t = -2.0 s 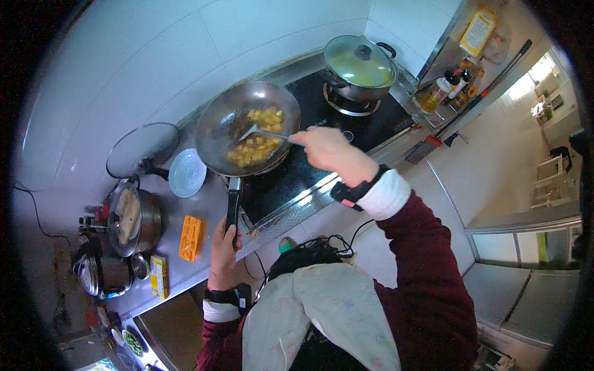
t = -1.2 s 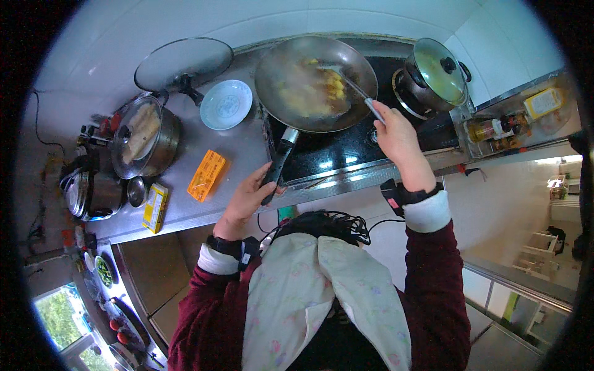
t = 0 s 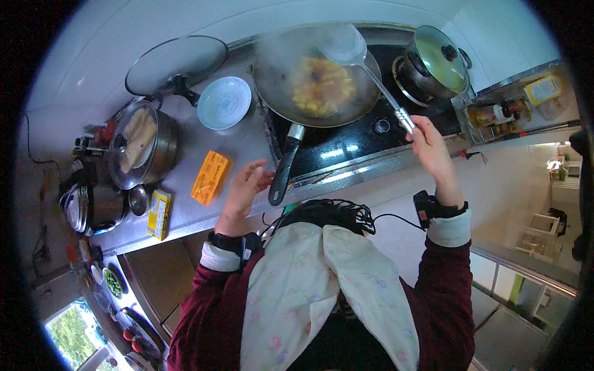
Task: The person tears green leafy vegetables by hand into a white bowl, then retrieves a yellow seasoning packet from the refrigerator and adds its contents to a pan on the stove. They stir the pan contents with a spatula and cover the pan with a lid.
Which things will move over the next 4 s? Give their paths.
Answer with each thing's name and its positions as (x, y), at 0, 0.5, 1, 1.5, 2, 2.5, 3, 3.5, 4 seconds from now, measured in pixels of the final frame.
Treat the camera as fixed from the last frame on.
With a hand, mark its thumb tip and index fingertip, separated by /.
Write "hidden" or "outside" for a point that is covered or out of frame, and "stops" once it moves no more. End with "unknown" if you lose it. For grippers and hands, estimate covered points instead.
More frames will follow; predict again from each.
metal spatula: (373, 78) (336, 106) (346, 104) (349, 100) (377, 96) (345, 100) (342, 96) (340, 108) (343, 110)
left hand: (260, 167)/(266, 161) (262, 166)/(265, 159) (250, 164)/(254, 162) (232, 142)/(238, 144) (242, 149)/(245, 145) (231, 155)/(231, 149) (195, 99)/(197, 96) (285, 69)/(282, 66) (295, 71)/(289, 69)
right hand: (408, 131)/(406, 120) (379, 139)/(377, 125) (385, 138)/(383, 124) (393, 143)/(391, 128) (407, 142)/(409, 129) (384, 136)/(382, 123) (385, 144)/(384, 128) (390, 158)/(389, 142) (391, 158)/(390, 142)

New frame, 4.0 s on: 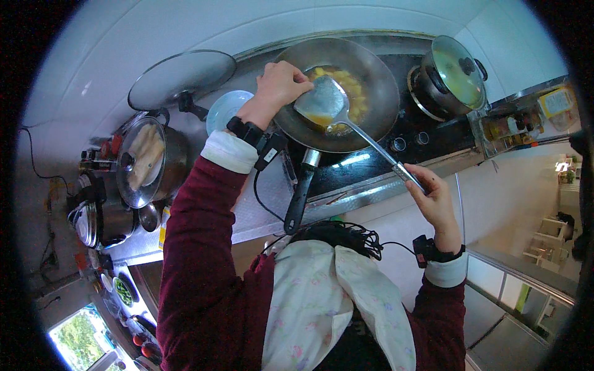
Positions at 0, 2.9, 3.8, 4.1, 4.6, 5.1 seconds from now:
metal spatula: (360, 133) hidden (375, 100) (396, 95) (373, 104) (407, 141)
large glass wok lid with black handle: (182, 82) (182, 82) (182, 82) (182, 82) (183, 80) (164, 81)
left hand: (308, 88)/(302, 85) (238, 175)/(241, 170) (240, 144)/(242, 143) (217, 133)/(212, 131) (198, 94)/(193, 98) (178, 91)/(174, 91)

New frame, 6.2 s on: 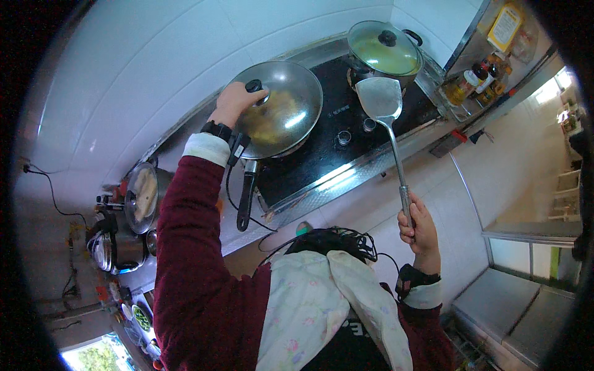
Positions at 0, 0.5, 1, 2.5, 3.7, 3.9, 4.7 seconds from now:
metal spatula: (393, 141) (372, 134) (357, 120) (218, 160) (225, 168) stops
orange seasoning packet: (204, 215) (204, 215) (204, 215) (203, 224) (218, 220) (224, 228) (210, 235)
yellow cardboard box: (172, 254) (172, 254) (172, 254) (172, 254) (179, 247) (185, 245) (191, 248)
left hand: (267, 93)/(248, 98) (239, 86)/(229, 94) (222, 166)/(232, 164) (216, 238)/(198, 213) (196, 247)/(173, 233) (196, 244)/(175, 226) (204, 251)/(194, 232)
right hand: (412, 202)/(405, 191) (400, 189)/(392, 179) (376, 201)/(376, 180) (238, 190)/(233, 177) (237, 213)/(238, 210) (237, 210)/(239, 207) (202, 221)/(204, 215)

